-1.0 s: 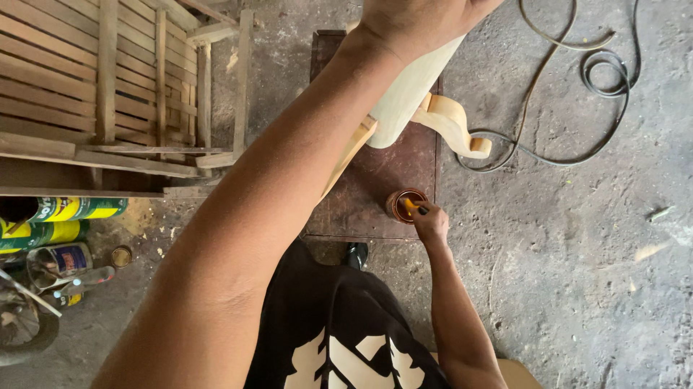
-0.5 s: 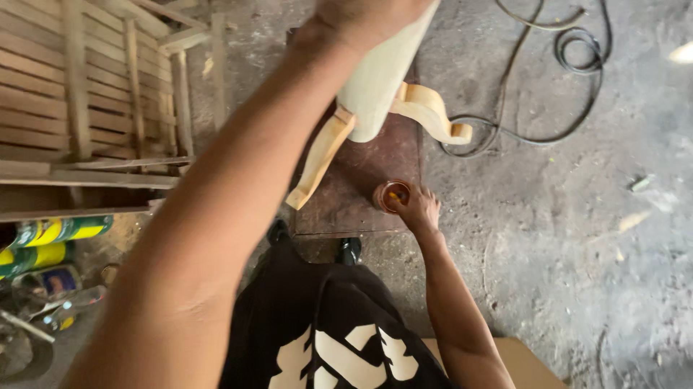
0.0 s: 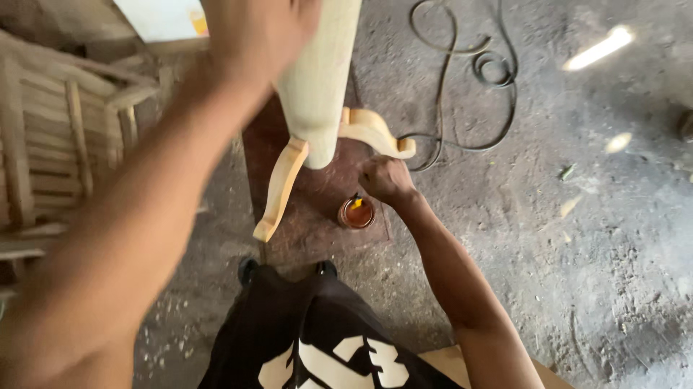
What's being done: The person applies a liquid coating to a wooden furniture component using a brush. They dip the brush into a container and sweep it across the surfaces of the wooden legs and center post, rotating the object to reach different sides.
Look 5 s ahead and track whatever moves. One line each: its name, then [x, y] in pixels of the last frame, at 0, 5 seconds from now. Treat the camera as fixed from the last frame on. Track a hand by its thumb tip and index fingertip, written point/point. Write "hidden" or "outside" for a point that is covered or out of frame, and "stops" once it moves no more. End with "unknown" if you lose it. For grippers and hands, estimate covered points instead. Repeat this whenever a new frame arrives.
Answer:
yellow-handled paintbrush: [358, 200] [342, 149]
right hand: [364, 170]/[373, 176] [353, 169]/[353, 163]

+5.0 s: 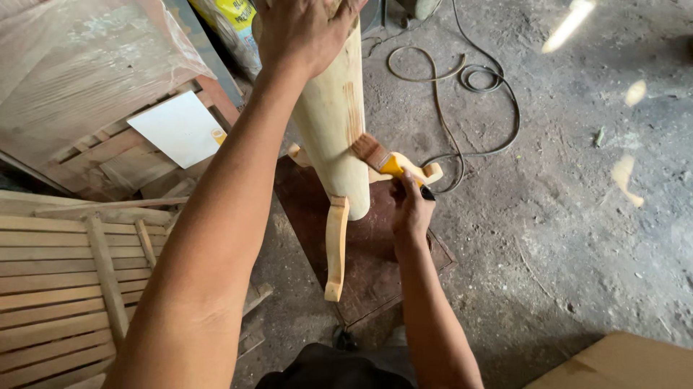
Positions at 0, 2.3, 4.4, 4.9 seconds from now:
yellow-handled paintbrush: [392, 166] [420, 110] [439, 198] [425, 225]
right hand: [407, 176]/[404, 173] [447, 101]/[436, 103] [446, 194]/[446, 198] [420, 228]/[425, 221]

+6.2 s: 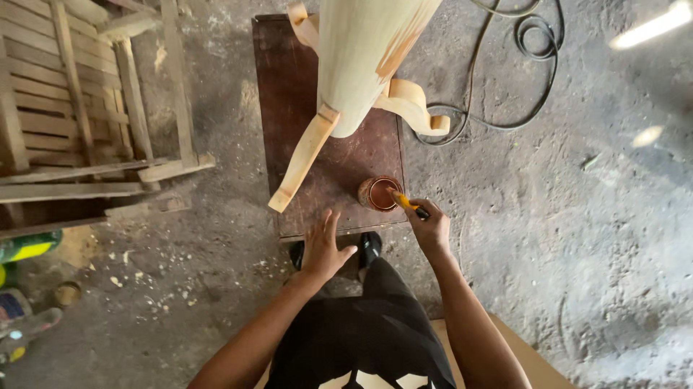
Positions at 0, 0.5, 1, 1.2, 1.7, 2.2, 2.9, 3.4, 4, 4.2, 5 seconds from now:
yellow-handled paintbrush: [404, 201] [364, 216] [349, 212] [355, 211] [373, 218] [353, 208] [362, 212] [355, 197] [384, 202] [374, 206] [371, 222]
left hand: [352, 249]/[335, 212] [362, 240]/[329, 206] [359, 236]/[327, 203] [360, 234]/[327, 201] [360, 233]/[330, 196] [361, 232]/[332, 195] [361, 228]/[332, 192] [362, 223]/[333, 189] [356, 220]/[331, 186] [360, 222]/[331, 186] [360, 224]/[329, 187]
right hand: [409, 211]/[413, 204] [368, 217]/[372, 212] [348, 214]/[350, 208] [356, 211]/[356, 205] [377, 218]/[380, 216] [355, 211]/[356, 205] [364, 211]/[366, 209] [355, 199]/[357, 193] [395, 201]/[395, 197] [385, 204]/[384, 201] [387, 234]/[376, 227]

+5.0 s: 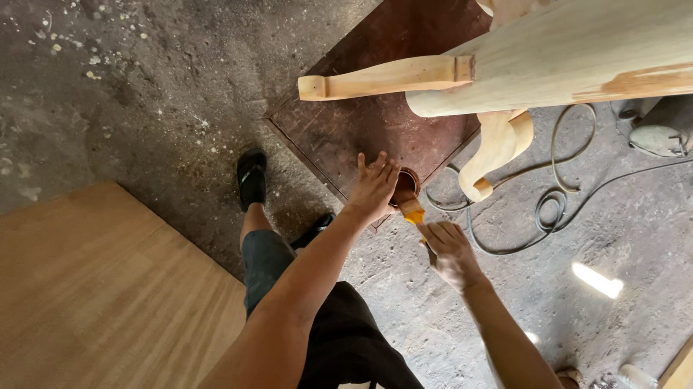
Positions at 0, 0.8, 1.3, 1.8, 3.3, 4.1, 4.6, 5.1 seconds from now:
yellow-handled paintbrush: [416, 218] [411, 199] [437, 214] [426, 207] [414, 192] [420, 188] [439, 215] [420, 193]
right hand: [420, 239]/[418, 225] [412, 207]/[416, 200] [452, 221]/[451, 219] [434, 213]/[437, 208] [416, 196]/[419, 192] [423, 195]/[427, 185] [453, 223]/[453, 217] [424, 197]/[427, 191]

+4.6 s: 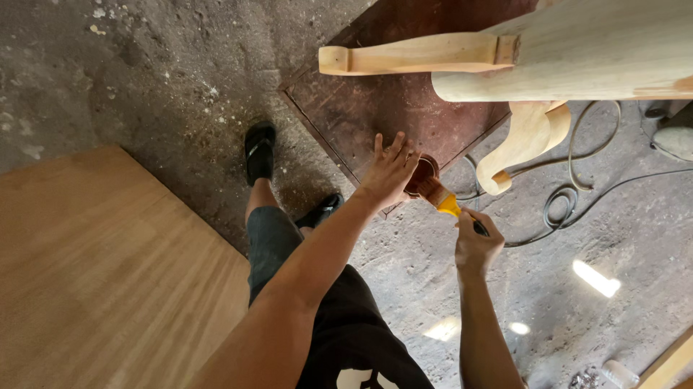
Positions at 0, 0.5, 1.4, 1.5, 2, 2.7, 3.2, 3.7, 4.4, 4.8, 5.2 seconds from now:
yellow-handled paintbrush: [450, 206] [432, 182] [438, 195] [432, 182] [429, 201] [439, 197] [443, 188] [457, 205] [443, 196] [437, 187] [432, 182]
right hand: [465, 215]/[465, 209] [436, 187]/[439, 181] [449, 198]/[451, 194] [437, 188]/[441, 184] [432, 224]/[433, 212] [444, 211]/[448, 200] [448, 189]/[457, 192] [468, 206]/[473, 209] [455, 202]/[459, 201] [444, 192]/[449, 191] [435, 188]/[441, 186]

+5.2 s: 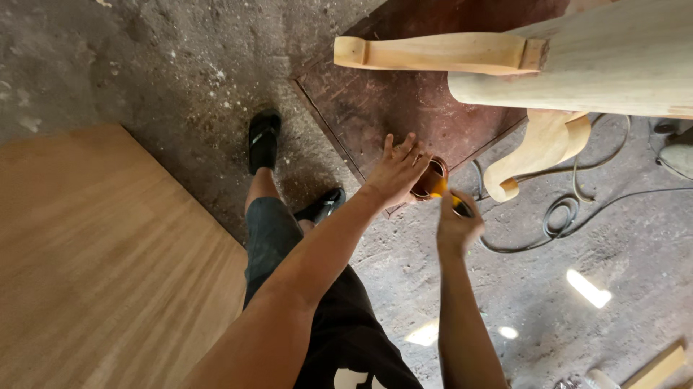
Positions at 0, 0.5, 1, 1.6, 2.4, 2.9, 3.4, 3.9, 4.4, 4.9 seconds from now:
yellow-handled paintbrush: [442, 189] [441, 196] [450, 208] [422, 192] [421, 190] [430, 223] [450, 225] [576, 179] outside [608, 133]
left hand: [413, 208]/[429, 153] [409, 212]/[427, 156] [409, 212]/[423, 156] [409, 216]/[422, 162] [407, 215]/[419, 161] [404, 217]/[417, 161] [404, 205]/[420, 159] outside outside outside
right hand: [445, 195]/[451, 193] [447, 202]/[452, 201] [462, 213]/[465, 212] [418, 191]/[425, 187] [420, 199]/[425, 191] [425, 244]/[430, 231] [458, 241]/[462, 234] [594, 196]/[581, 189] outside [624, 135]/[612, 129]

